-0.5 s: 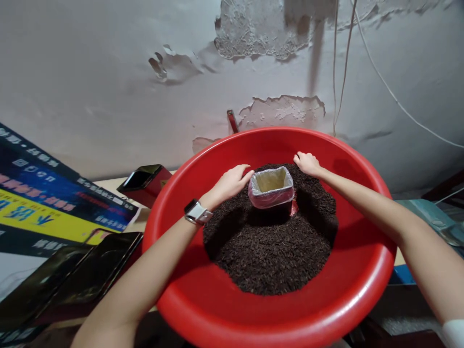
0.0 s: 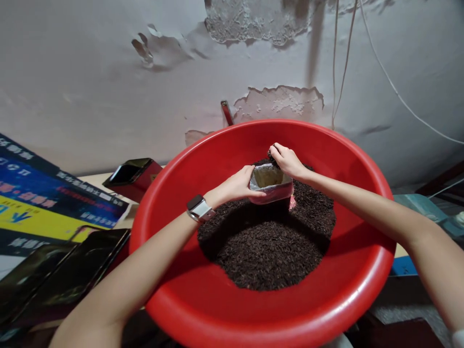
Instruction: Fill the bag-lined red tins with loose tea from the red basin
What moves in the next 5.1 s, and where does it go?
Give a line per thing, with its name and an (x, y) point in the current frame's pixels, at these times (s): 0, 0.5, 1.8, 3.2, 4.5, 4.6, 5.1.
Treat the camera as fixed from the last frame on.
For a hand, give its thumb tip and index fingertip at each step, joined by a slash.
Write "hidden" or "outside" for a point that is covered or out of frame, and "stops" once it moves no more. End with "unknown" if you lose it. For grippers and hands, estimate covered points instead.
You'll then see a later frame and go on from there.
handful of dark tea leaves: (274, 159) (271, 165) (269, 175) hidden hidden hidden hidden
handful of dark tea leaves: hidden hidden hidden (259, 242) (264, 175) (266, 174) (265, 182)
right hand: (270, 148)/(272, 158) (265, 159)/(264, 163) (267, 173)/(260, 172) (259, 254)/(251, 239) (258, 176)/(260, 173) (260, 173)/(263, 169) (264, 180)/(265, 177)

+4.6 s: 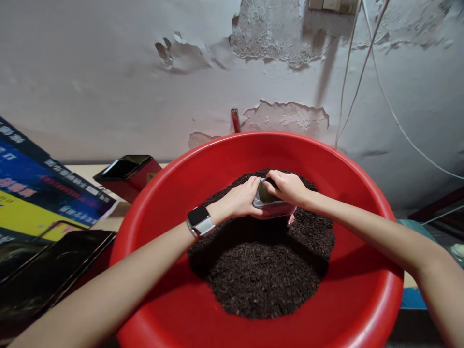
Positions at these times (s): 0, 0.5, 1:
handful of dark tea leaves: (270, 186) (267, 194) (267, 195)
right hand: (264, 184)/(266, 181) (266, 192)/(267, 189) (267, 196)/(268, 193)

